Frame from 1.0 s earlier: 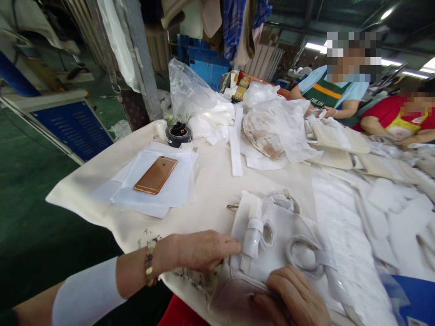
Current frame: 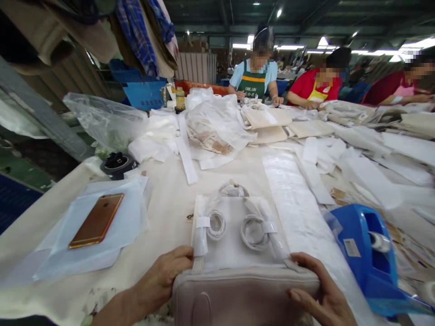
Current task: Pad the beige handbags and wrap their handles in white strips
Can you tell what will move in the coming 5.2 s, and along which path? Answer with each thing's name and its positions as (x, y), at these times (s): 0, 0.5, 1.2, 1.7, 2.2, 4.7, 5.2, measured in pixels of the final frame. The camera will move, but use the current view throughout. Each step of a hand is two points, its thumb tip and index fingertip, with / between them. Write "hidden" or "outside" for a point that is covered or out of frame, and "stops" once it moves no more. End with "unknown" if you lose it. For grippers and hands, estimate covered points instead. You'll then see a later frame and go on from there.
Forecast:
beige handbag with wrapped handles: (239, 263) (240, 260) (235, 249) (236, 249) (234, 251) (239, 234) (238, 232)
left hand: (194, 268)/(197, 282) (193, 274)/(193, 262) (204, 243)/(196, 250) (207, 240)/(196, 238) (204, 242)/(197, 238) (237, 194)/(239, 197) (236, 194)/(236, 201)
right hand: (292, 281)/(293, 257) (279, 269)/(285, 262) (269, 247)/(272, 246) (267, 244)/(269, 247) (266, 243)/(268, 245) unknown

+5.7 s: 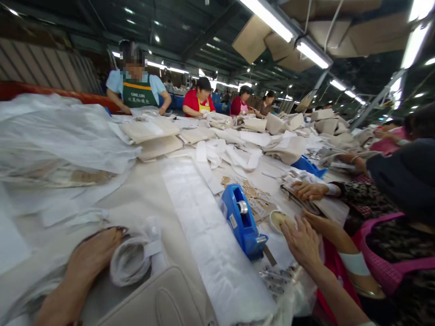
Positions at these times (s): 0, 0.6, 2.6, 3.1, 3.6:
beige handbag with wrapped handles: (117, 308) (122, 315) (134, 285) (128, 273) (126, 263)
right hand: (288, 226)/(287, 224) (196, 256)/(195, 242) (149, 203)/(156, 217) (141, 226)/(148, 220) (148, 238)/(145, 238)

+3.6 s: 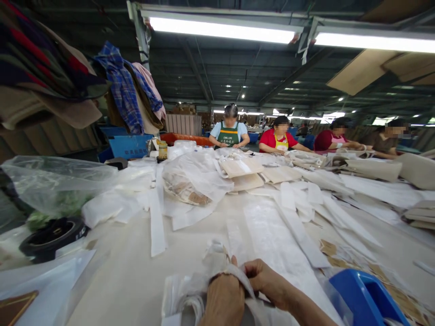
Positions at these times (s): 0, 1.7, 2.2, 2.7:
beige handbag with wrapped handles: (217, 310) (198, 287) (194, 287) (189, 286)
left hand: (243, 280)/(247, 276) (242, 283)/(241, 294) unknown
right hand: (242, 294)/(238, 291) (244, 283)/(232, 270) unknown

